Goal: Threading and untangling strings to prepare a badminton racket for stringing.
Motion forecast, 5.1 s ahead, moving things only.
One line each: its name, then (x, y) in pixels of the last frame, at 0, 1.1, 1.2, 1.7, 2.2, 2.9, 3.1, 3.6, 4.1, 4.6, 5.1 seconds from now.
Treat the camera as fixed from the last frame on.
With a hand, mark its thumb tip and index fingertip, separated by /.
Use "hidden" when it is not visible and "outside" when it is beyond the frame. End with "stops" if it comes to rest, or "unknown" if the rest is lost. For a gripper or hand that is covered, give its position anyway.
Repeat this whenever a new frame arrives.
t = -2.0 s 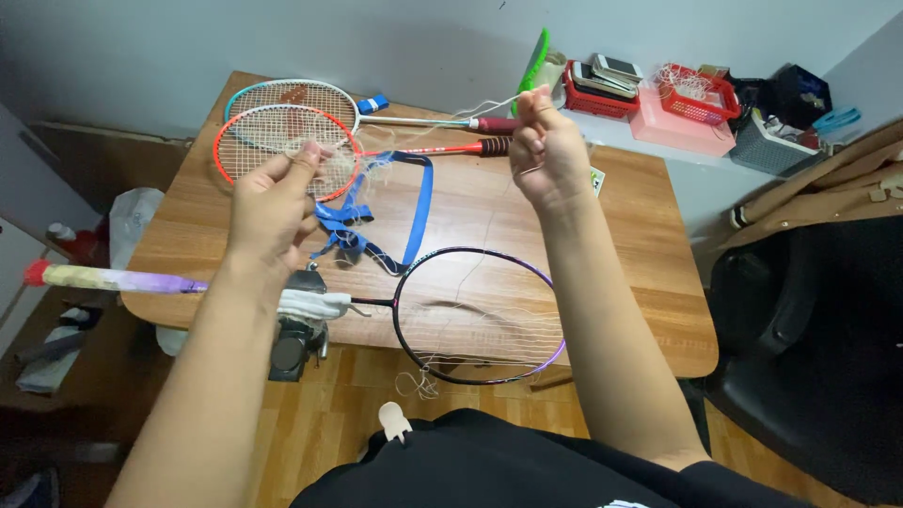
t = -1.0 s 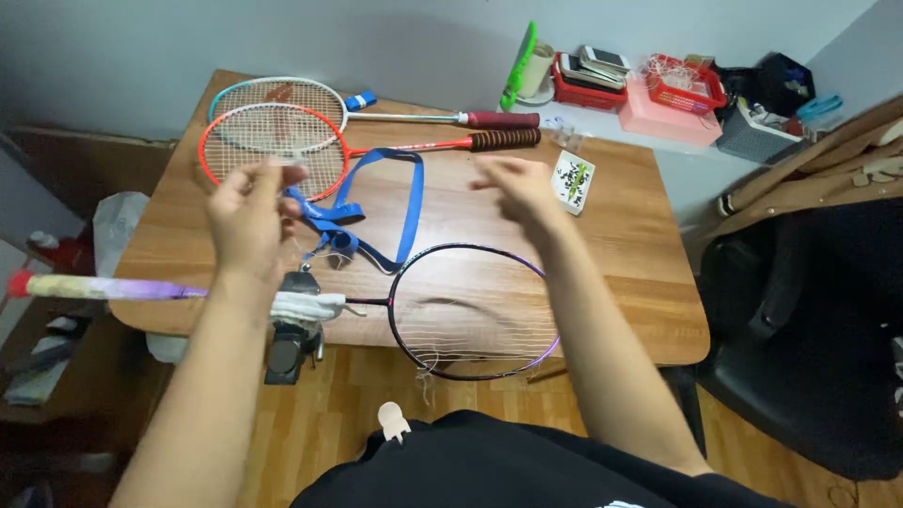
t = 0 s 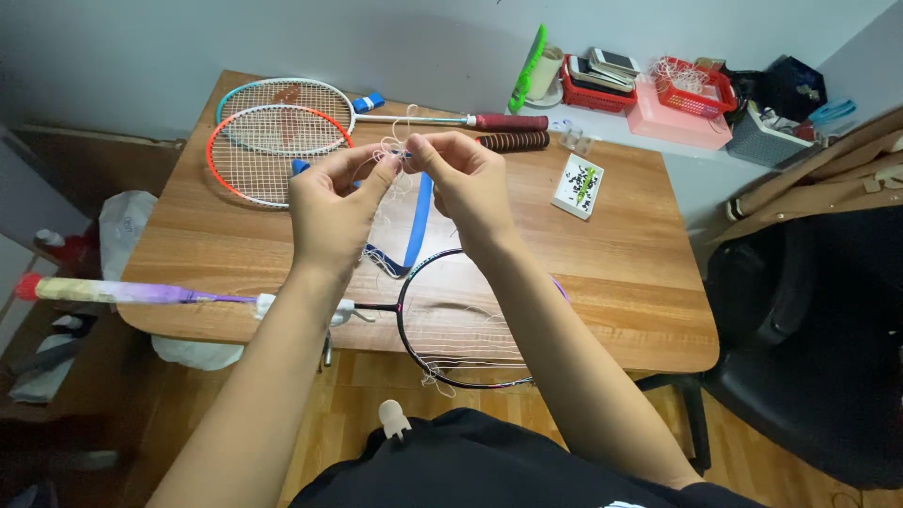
tangled white racket string: (399, 144) (423, 158) (420, 156) (378, 169) (376, 149) (396, 160) (409, 157) (388, 167) (334, 158) (299, 147) (316, 123)
left hand: (391, 158)/(390, 145) (408, 171)/(406, 166) (400, 169)/(400, 166) (351, 182)/(356, 180) (350, 162)/(352, 161) (373, 182)/(369, 175) (384, 188)/(381, 182) (379, 185)/(383, 179) (309, 159)/(313, 160) (246, 149)/(249, 151) (290, 133)/(292, 133)
right hand: (419, 141)/(412, 146) (444, 143)/(440, 149) (457, 142)/(449, 150) (577, 100)/(566, 95) (509, 140)/(495, 155) (474, 123)/(462, 131) (489, 121)/(471, 133) (412, 163)/(401, 169) (487, 106)/(481, 123) (559, 118)/(549, 119) (516, 174)/(492, 167)

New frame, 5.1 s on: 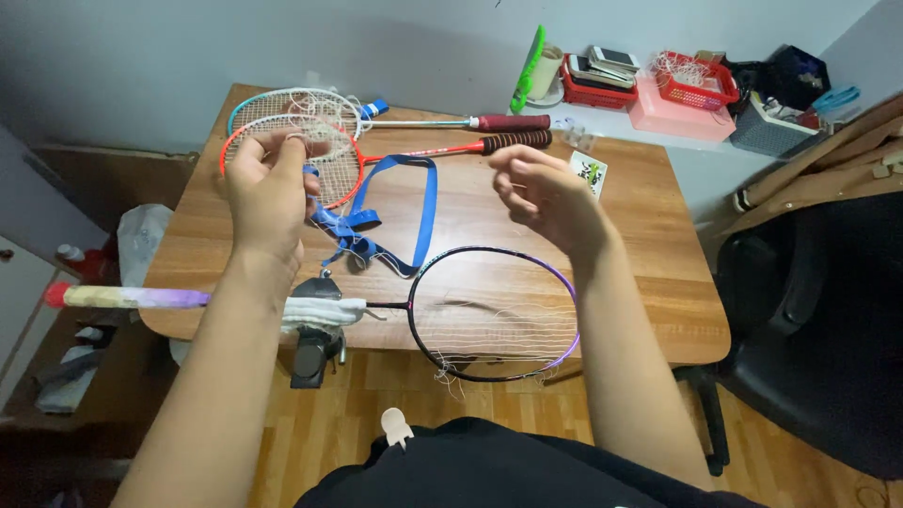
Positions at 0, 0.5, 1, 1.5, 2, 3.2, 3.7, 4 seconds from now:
tangled white racket string: (322, 124) (372, 146) (387, 119) (420, 115) (446, 111) (417, 145) (397, 144) (274, 154)
left hand: (298, 135)/(300, 135) (342, 146)/(346, 143) (357, 128)/(357, 129) (388, 151)/(383, 133) (328, 146)/(346, 149) (265, 171)/(263, 194) (294, 168)/(308, 173) (136, 141)/(129, 94)
right hand: (520, 167)/(497, 161) (393, 151)/(388, 123) (418, 113)/(417, 114) (425, 139)/(427, 136) (474, 115)/(466, 123) (498, 123)/(486, 128) (452, 142)/(458, 143) (442, 168)/(441, 174)

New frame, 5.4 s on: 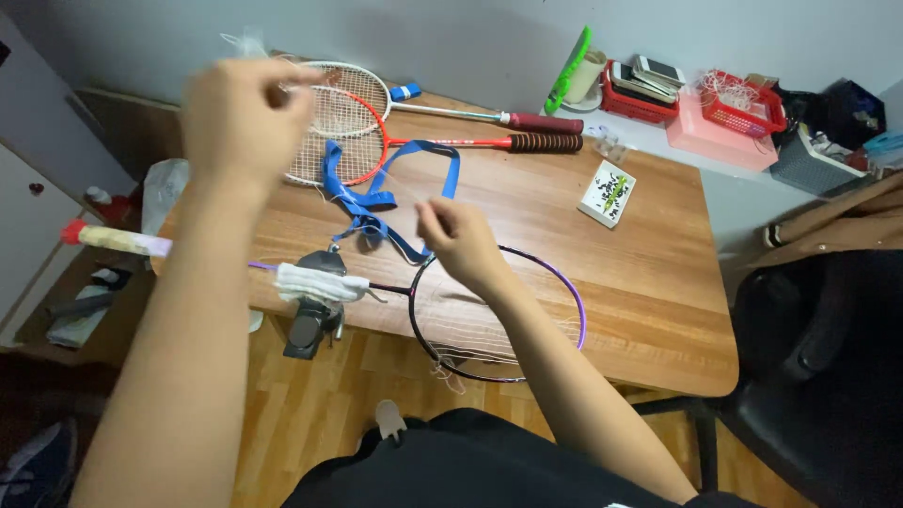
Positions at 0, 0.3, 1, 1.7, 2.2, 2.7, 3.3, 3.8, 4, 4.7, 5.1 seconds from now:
tangled white racket string: (308, 96) (244, 84) (376, 194) (435, 147) (234, 102) (175, 99) (408, 134) (308, 114) (289, 127) (283, 164) (286, 227)
left hand: (312, 88)/(316, 66) (118, 39)/(122, 38) (365, 133)/(374, 148) (459, 193)/(470, 197) (192, 98)/(197, 93) (80, 66)/(102, 45) (379, 119)/(391, 114) (245, 91)/(245, 83) (212, 97)/(205, 115) (118, 123)/(108, 125) (237, 175)/(242, 164)
right hand: (411, 210)/(420, 237) (465, 192)/(460, 216) (395, 229)/(398, 251) (461, 153)/(442, 163) (676, 124)/(670, 127) (680, 187)/(670, 197) (481, 162)/(482, 162) (587, 150)/(598, 162) (576, 153)/(585, 167) (623, 183)/(606, 181) (618, 265)/(614, 255)

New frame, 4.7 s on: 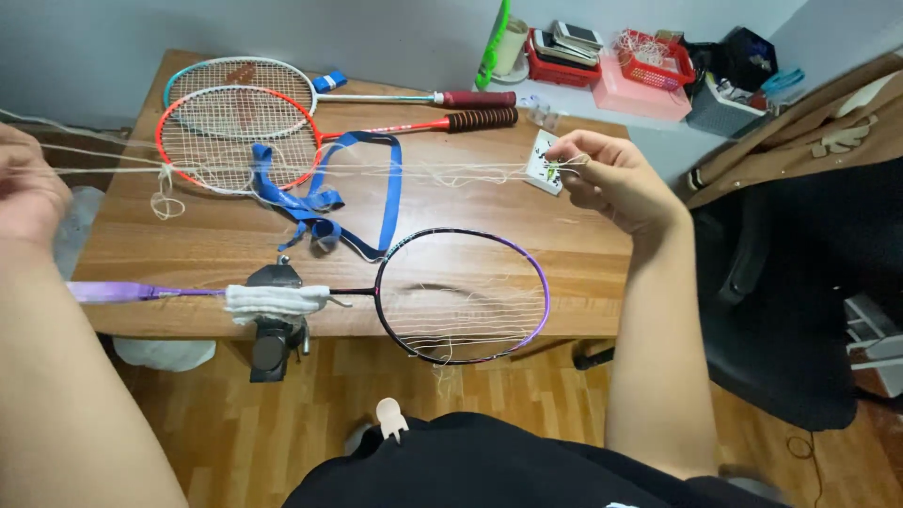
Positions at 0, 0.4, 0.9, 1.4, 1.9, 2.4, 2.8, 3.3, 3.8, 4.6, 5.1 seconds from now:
tangled white racket string: (212, 172) (227, 240) (180, 181) (300, 247) (286, 242) (270, 232) (277, 238) (312, 239) (335, 239) (361, 293) (356, 329)
left hand: outside (159, 190)/(164, 176) (165, 137)/(141, 101) (276, 262)/(282, 230) (363, 284)/(359, 263) (318, 240)/(325, 213) (304, 250)/(290, 215) (324, 207)/(292, 149) (333, 183)/(331, 187) (479, 355)/(480, 366) (387, 286)/(379, 287)
right hand: (570, 153)/(554, 152) (574, 233)/(568, 224) (590, 298)/(588, 308) (675, 360)/(683, 374) (561, 300)/(551, 311) (567, 349)/(560, 365) (551, 339)/(542, 354) (550, 329)/(541, 338) (602, 340)/(591, 351) (656, 331)/(660, 335) (638, 333)/(641, 337)

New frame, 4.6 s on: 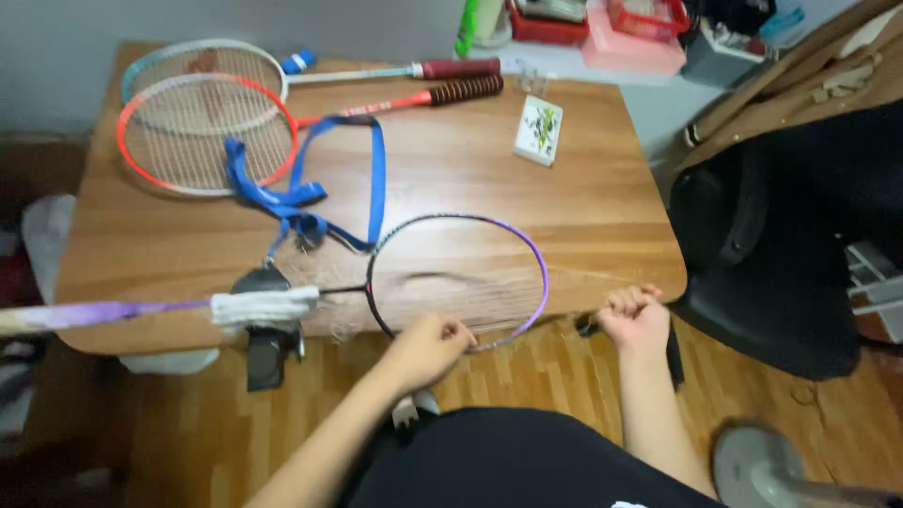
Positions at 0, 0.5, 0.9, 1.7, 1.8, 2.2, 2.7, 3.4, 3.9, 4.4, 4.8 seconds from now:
tangled white racket string: (339, 289) (340, 326) (316, 264) (334, 259) (340, 253) (371, 235) (370, 237) (365, 242) (367, 249) stops
left hand: (466, 338)/(469, 348) (364, 278)/(357, 280) (322, 229)/(322, 231) (347, 266)/(340, 244) (355, 259)/(339, 232) (378, 250)/(361, 222) (373, 251)/(359, 227) (367, 246)/(360, 229) (369, 249)/(359, 239) (371, 255)/(353, 247) (372, 257)/(358, 241)
right hand: (646, 284)/(651, 288) (629, 289)/(632, 292) (627, 286)/(618, 290) (579, 221)/(575, 226) (543, 205)/(537, 210) (395, 266)/(389, 264) (394, 238)/(389, 251) (384, 242)/(380, 251) (378, 256)/(387, 257) (379, 260)/(385, 263) (373, 261)/(381, 257)

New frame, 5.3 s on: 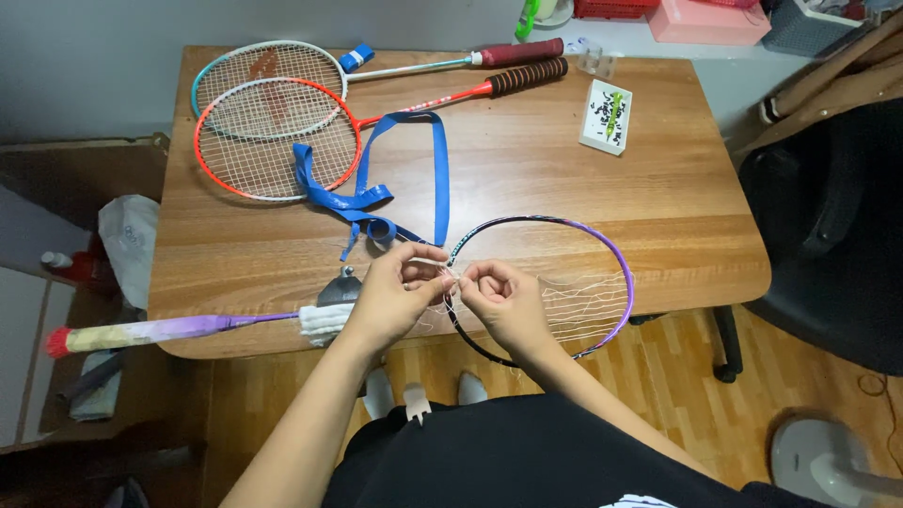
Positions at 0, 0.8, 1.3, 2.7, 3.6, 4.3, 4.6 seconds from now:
tangled white racket string: (451, 278) (451, 272) (449, 265) (440, 260) (424, 254) (405, 257) (401, 258)
left hand: (449, 281)/(446, 259) (452, 280)/(442, 255) (452, 276)/(432, 250) (446, 276)/(434, 250) (432, 264)/(420, 259) (419, 275)/(407, 267) (421, 277)/(408, 275)
right hand: (462, 282)/(463, 284) (463, 279)/(467, 281) (463, 279)/(467, 280) (453, 273)/(450, 271) (443, 269)/(445, 266) (432, 280)/(432, 272) (430, 282)/(430, 272)

